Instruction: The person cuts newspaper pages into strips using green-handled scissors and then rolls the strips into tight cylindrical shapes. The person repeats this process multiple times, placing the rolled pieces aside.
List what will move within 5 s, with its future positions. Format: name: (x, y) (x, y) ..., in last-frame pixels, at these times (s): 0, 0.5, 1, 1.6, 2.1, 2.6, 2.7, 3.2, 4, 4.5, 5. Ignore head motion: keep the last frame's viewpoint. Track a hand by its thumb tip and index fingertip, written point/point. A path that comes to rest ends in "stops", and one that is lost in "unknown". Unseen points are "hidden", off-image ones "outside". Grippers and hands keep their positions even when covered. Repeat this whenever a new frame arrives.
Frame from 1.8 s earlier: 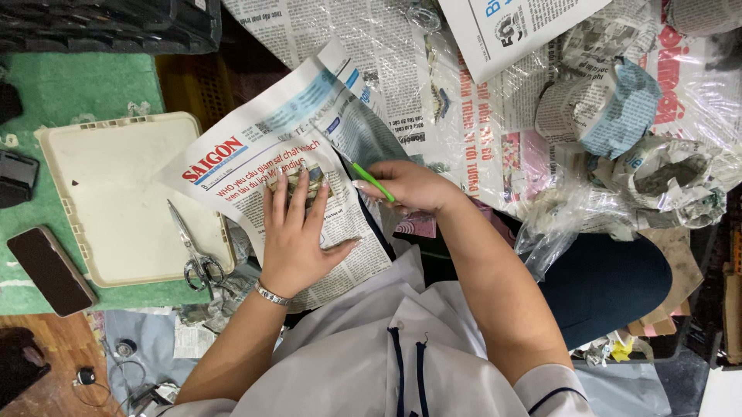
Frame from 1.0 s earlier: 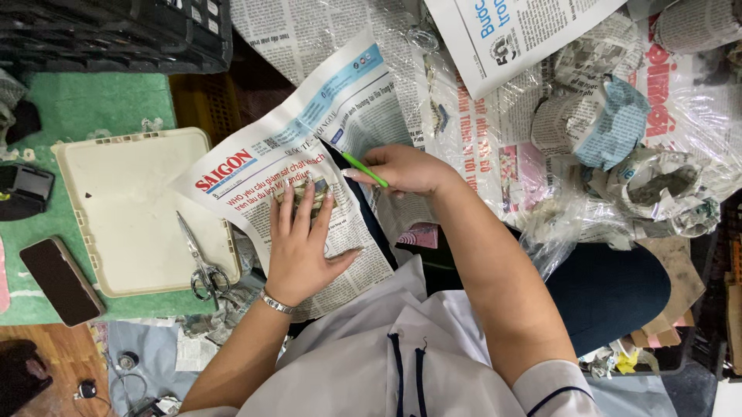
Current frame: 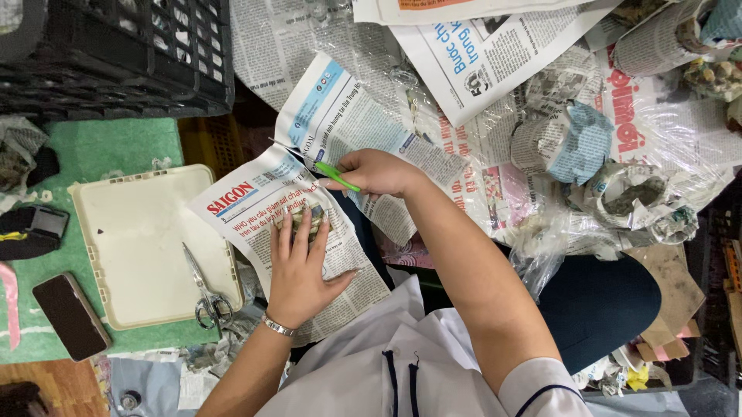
green-handled scissors: (321, 168) (376, 143) (428, 155) hidden hidden hidden hidden hidden hidden hidden hidden
newspaper piece with red SAIGON masthead: (290, 235) (292, 228) (308, 217) (467, 215) (448, 167) (447, 170) (446, 170) (460, 169) (462, 165) (476, 171) (485, 173)
newspaper-wrapped cylinder with blue top: (561, 142) (561, 142) (561, 142) (561, 142) (557, 135) (554, 140) (552, 137) (554, 129) (557, 127) (552, 139) (546, 147)
left hand: (354, 272)/(325, 221) (347, 259)/(323, 223) (325, 253)/(319, 228) (462, 289)/(489, 244) (470, 230)/(474, 170) (469, 228)/(474, 171) (472, 227)/(477, 171) (510, 219)/(495, 162) (510, 187)/(486, 141) (536, 187)/(499, 135) (332, 174)/(288, 137)
right hand: (325, 184)/(347, 193) (381, 168)/(393, 135) (441, 164)/(455, 155) (497, 224)/(495, 193) (537, 169)/(589, 84) (540, 172)/(563, 97) (538, 164)/(562, 99) (553, 148)/(570, 82) (563, 150)/(572, 79) (555, 163)/(563, 95) (510, 176)/(557, 104)

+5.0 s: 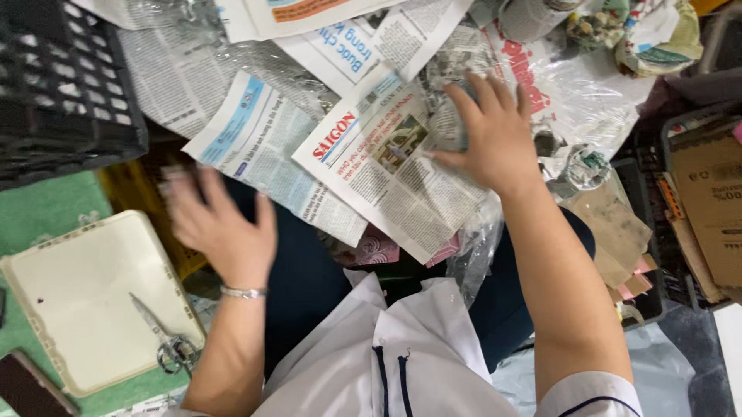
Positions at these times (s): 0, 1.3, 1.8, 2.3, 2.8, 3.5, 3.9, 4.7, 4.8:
green-handled scissors: hidden (319, 176) (324, 170) (310, 182) (317, 201) (406, 347) (404, 338) (426, 299) (426, 298)
newspaper piece with light blue header: (278, 156) (263, 187) (259, 186) (235, 189) (214, 182) (383, 131) (367, 177) (365, 163) (363, 163)
left hand: (261, 197)/(205, 171) (235, 183)/(174, 158) (233, 184)/(167, 164) (220, 194)/(149, 179) (174, 216)/(163, 200) (301, 123)/(298, 108) (313, 142)/(310, 124) (371, 244)/(365, 243) (370, 239)/(374, 250)
right hand: (431, 160)/(450, 85) (341, 186)/(329, 159) (347, 185)/(336, 154) (320, 200)/(317, 169) (313, 215)/(319, 183) (412, 363)/(410, 331) (417, 353)/(418, 335) (419, 314)/(423, 325) (420, 313)/(424, 327)

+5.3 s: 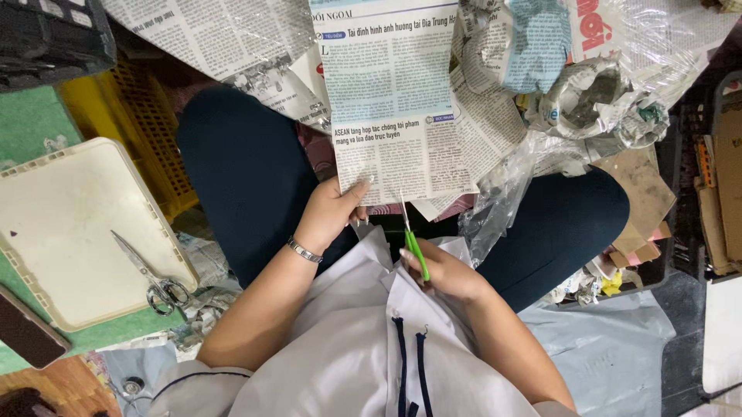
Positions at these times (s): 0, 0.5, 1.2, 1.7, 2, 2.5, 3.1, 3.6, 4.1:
green-handled scissors: (410, 237) (407, 224) (403, 214) (401, 206) (401, 200) (403, 190) (407, 177) (411, 224) (419, 204)
newspaper piece with light blue header: (388, 81) (386, 82) (386, 89) (389, 89) (394, 92) (399, 100) (404, 107) stops
left hand: (365, 182)/(369, 192) (372, 188)/(372, 194) (371, 190)/(371, 198) (372, 194)/(371, 203) (374, 196)/(375, 203) (375, 202)/(375, 210) (377, 207)/(375, 214) (373, 178)/(381, 177) (372, 176)/(378, 178)
right hand: (403, 251)/(407, 264) (404, 238)/(402, 256) (402, 226)/(398, 249) (400, 218)/(399, 240) (400, 213)/(400, 234) (401, 199)/(394, 223) (403, 189)/(399, 201) (409, 232)/(407, 265) (416, 215)/(416, 251)

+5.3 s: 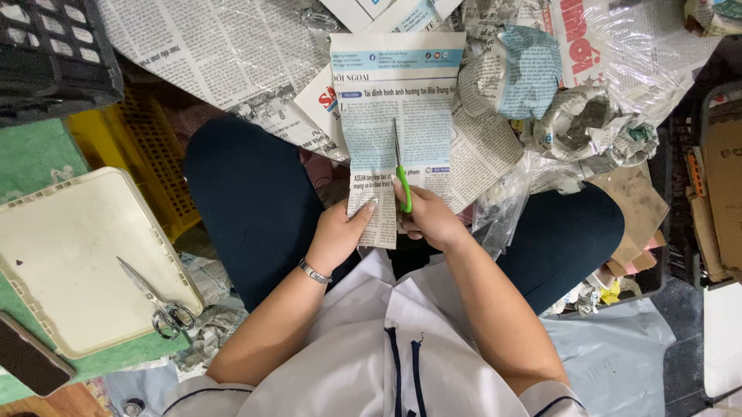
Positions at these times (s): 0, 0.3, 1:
green-handled scissors: (401, 171) (398, 160) (403, 135)
right hand: (397, 180)/(389, 203) (391, 169)/(383, 191) (396, 146)/(398, 173)

